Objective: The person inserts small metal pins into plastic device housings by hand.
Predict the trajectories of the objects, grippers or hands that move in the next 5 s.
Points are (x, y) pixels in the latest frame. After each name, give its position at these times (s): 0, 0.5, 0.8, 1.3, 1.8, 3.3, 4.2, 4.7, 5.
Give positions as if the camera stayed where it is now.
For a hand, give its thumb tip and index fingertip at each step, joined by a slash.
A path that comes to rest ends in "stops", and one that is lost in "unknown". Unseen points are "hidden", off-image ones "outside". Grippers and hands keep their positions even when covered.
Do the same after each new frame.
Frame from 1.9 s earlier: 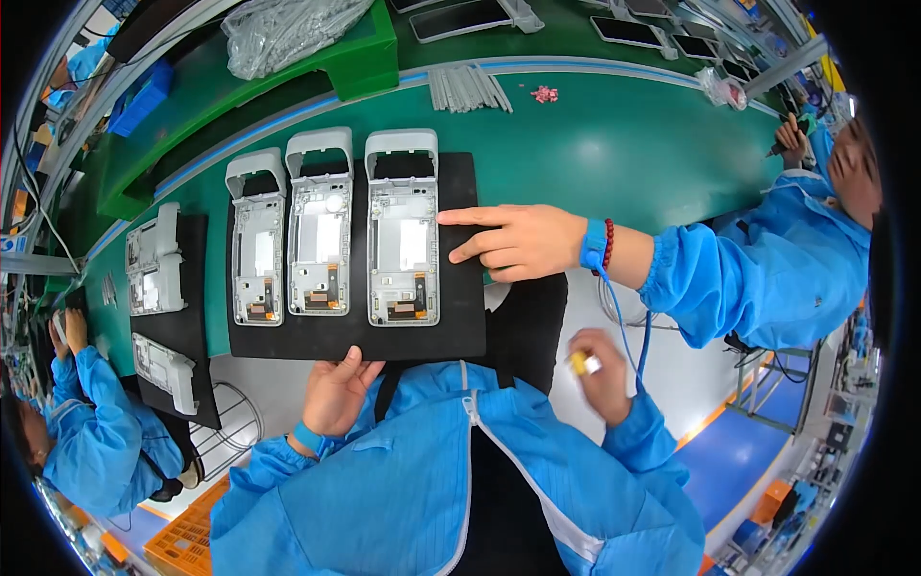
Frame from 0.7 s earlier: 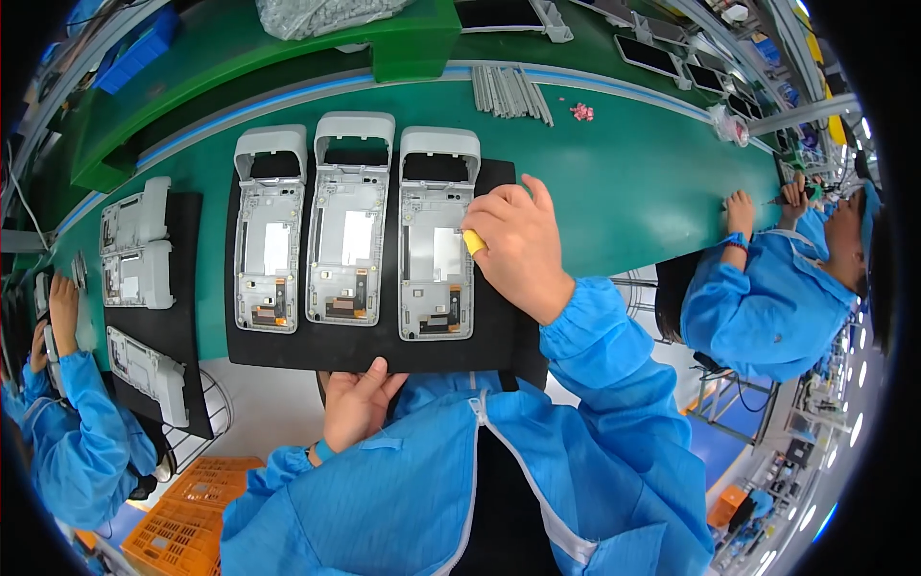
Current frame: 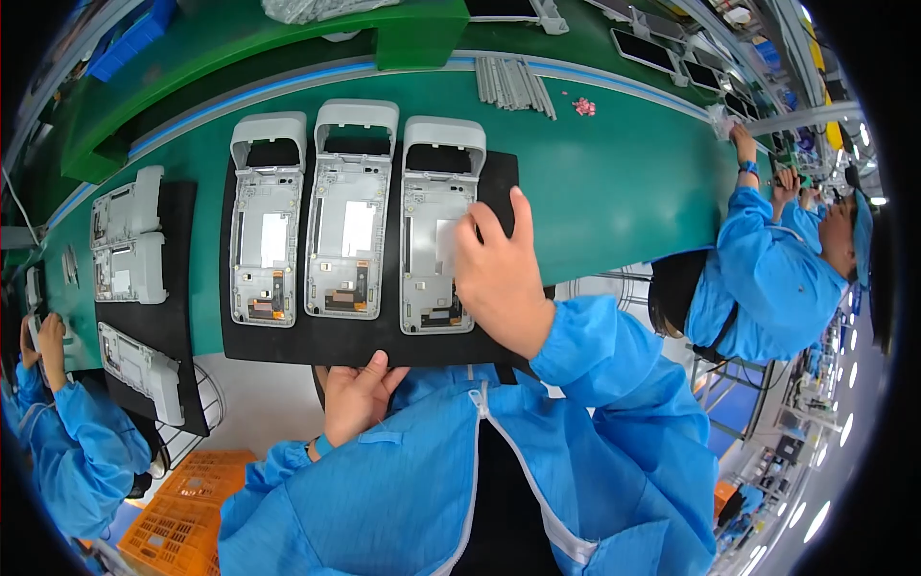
small metal pin: hidden hidden hidden hidden (586, 113) (405, 320) (385, 204) stops
left hand: (379, 351)/(379, 330) (379, 352)/(377, 327) (382, 392)/(385, 380) (450, 230)/(461, 215) (445, 235)/(460, 221) (397, 334)/(395, 319) (361, 341)/(355, 315) unknown
right hand: (471, 269)/(471, 250) (610, 160)/(605, 147) (594, 124)/(587, 112) (594, 123)/(586, 115) (598, 125)/(588, 114) (417, 325)/(407, 318) (402, 207)/(393, 204) stops

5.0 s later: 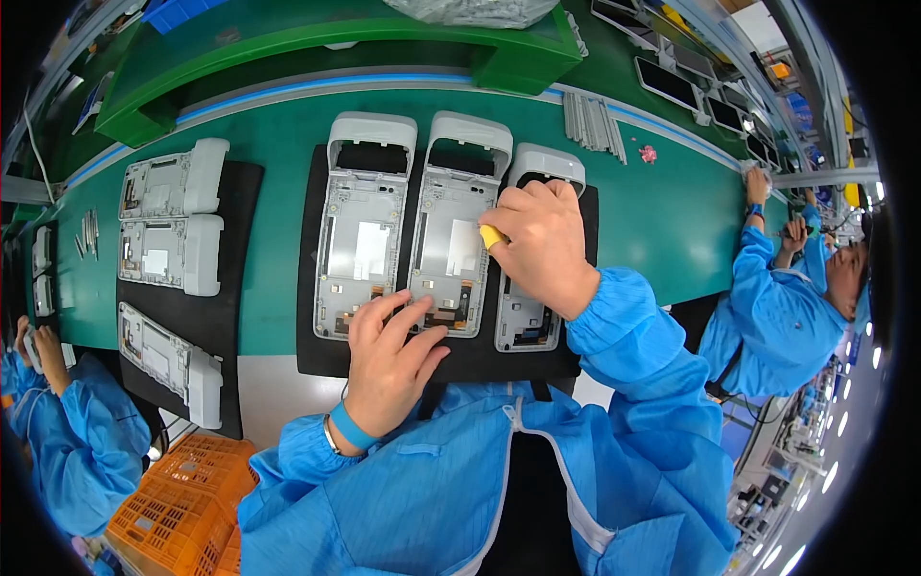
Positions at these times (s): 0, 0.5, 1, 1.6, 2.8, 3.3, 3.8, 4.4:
small metal pin: hidden hidden hidden (644, 155) (474, 289) (373, 307) (397, 228) (398, 227)
left hand: (439, 353)/(439, 333) (437, 355)/(439, 333) (433, 348)/(437, 324) (366, 289)/(368, 252) (456, 290)/(466, 271) (372, 315)/(365, 308) (375, 355)/(322, 295) (385, 370)/(321, 305)
right hand: (496, 232)/(491, 226) (501, 262)/(494, 240) (666, 195)/(662, 184) (654, 163)/(649, 153) (489, 295)/(493, 281) (399, 311)/(375, 298) (416, 230)/(411, 225) (419, 233)/(414, 224)

